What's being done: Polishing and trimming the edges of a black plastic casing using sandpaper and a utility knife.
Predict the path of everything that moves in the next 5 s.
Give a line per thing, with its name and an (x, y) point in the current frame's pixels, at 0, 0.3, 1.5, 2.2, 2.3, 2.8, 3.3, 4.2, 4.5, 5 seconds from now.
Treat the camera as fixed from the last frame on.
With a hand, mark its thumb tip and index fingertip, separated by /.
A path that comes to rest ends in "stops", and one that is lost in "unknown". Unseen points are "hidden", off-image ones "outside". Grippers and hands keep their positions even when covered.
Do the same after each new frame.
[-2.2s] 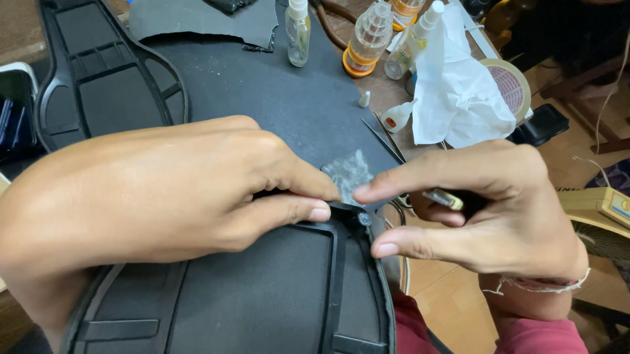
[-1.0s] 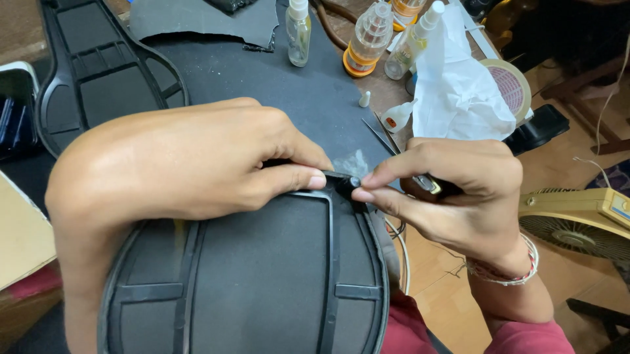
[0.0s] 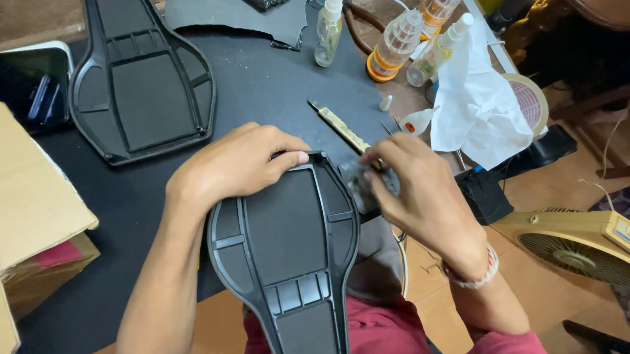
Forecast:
black plastic casing: (290, 261) (292, 257) (287, 240) (289, 241) (290, 240) (288, 240) (289, 240) (283, 240) (282, 231) (279, 230)
blue-backed sandpaper piece: (360, 184) (355, 181) (321, 157) (317, 164) (319, 168) (316, 177) (317, 171) (330, 152) (316, 137) (311, 133)
left hand: (302, 153)/(270, 162) (305, 153)/(275, 161) (299, 143)/(310, 139) (297, 142)/(302, 142) (296, 142)/(301, 139) (295, 143)/(300, 143) (296, 143)/(300, 144) (300, 143)/(302, 142) (300, 139)/(298, 142) (303, 140)/(297, 139)
right hand: (367, 177)/(360, 168) (359, 225)/(353, 194) (351, 129)/(332, 120) (317, 134)/(319, 128) (315, 136)/(320, 137) (315, 139)/(320, 139) (315, 136)/(318, 136) (331, 143)/(331, 132) (313, 139)/(319, 136) (315, 136)/(319, 137)

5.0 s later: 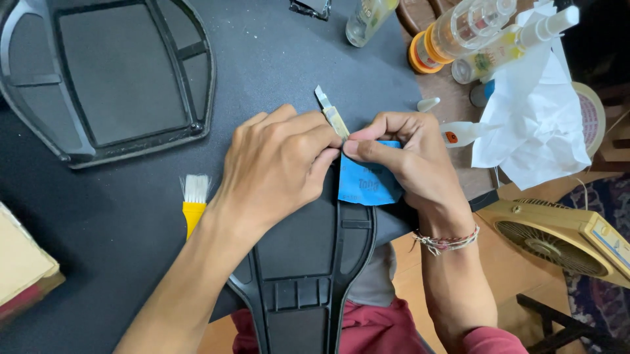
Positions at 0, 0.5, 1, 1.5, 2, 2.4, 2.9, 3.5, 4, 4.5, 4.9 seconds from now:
black plastic casing: (297, 262) (299, 267) (301, 266) (303, 265) (312, 264) (312, 258) (307, 254) (301, 260) (280, 274) (270, 270) (267, 271)
blue-backed sandpaper piece: (369, 175) (392, 183) (373, 181) (373, 182) (366, 172) (393, 193) (368, 184) (374, 173) (275, 175) (264, 174) (265, 180)
left hand: (330, 149)/(324, 149) (335, 154)/(334, 154) (333, 151)/(321, 156) (335, 152)/(331, 152) (336, 148)/(333, 155) (338, 148)/(340, 150) (335, 146)/(329, 152) (314, 170)/(324, 124) (230, 172)/(225, 160) (220, 169)/(219, 165) (218, 166)/(218, 169)
right hand: (346, 145)/(350, 147) (367, 160)/(374, 158) (348, 149)/(355, 155) (351, 149)/(359, 157) (358, 136)/(363, 146) (370, 164)/(382, 170) (357, 157)/(369, 161) (363, 138)/(376, 146) (244, 160)/(257, 158) (233, 154)/(247, 157) (232, 160)/(247, 161)

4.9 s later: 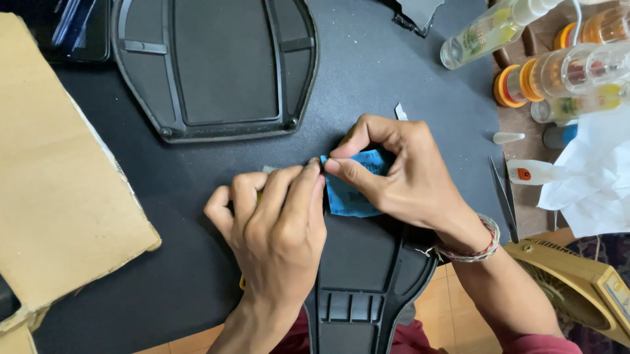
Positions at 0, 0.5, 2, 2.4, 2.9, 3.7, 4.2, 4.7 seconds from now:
black plastic casing: (354, 278) (354, 277) (365, 286) (367, 289) (368, 292) (366, 293) (365, 296) (371, 297)
blue-backed sandpaper piece: (354, 185) (366, 179) (362, 185) (362, 182) (368, 186) (371, 182) (398, 130) (403, 132)
left hand: (316, 163)/(317, 167) (324, 169)/(319, 165) (320, 174)/(323, 170) (322, 173)/(324, 171) (323, 176)/(324, 175) (324, 176)/(327, 176) (328, 184)/(326, 174) (342, 177)/(350, 169)
right hand: (325, 160)/(340, 163) (334, 159)/(349, 160) (326, 161)/(340, 166) (329, 156)/(340, 161) (328, 163)/(341, 167) (334, 156)/(348, 164) (403, 95)/(400, 94) (403, 99)/(403, 97)

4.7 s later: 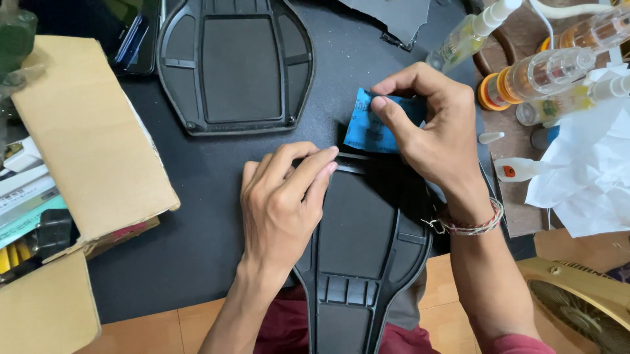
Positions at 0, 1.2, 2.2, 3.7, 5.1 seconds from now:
black plastic casing: (350, 264) (352, 255) (357, 256) (380, 255) (377, 251)
blue-backed sandpaper piece: (379, 123) (362, 165) (370, 168) (483, 194) (487, 184)
left hand: (329, 161)/(334, 152) (321, 152)/(324, 147) (326, 154)/(339, 141) (414, 170)/(422, 175) (412, 164)/(444, 155)
right hand: (377, 95)/(377, 94) (345, 150)/(342, 149) (346, 146)/(352, 154) (458, 172)/(455, 177) (467, 163)/(481, 174)

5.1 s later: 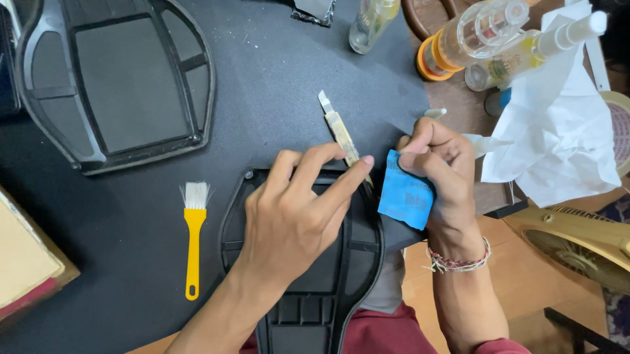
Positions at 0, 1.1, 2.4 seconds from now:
black plastic casing: (300, 280) (292, 309) (293, 268)
blue-backed sandpaper piece: (407, 192) (308, 201) (308, 201)
left hand: (335, 171)/(364, 159) (261, 220)/(262, 219) outside
right hand: (400, 157)/(417, 168) (308, 238)/(312, 217) (349, 226)/(350, 228)

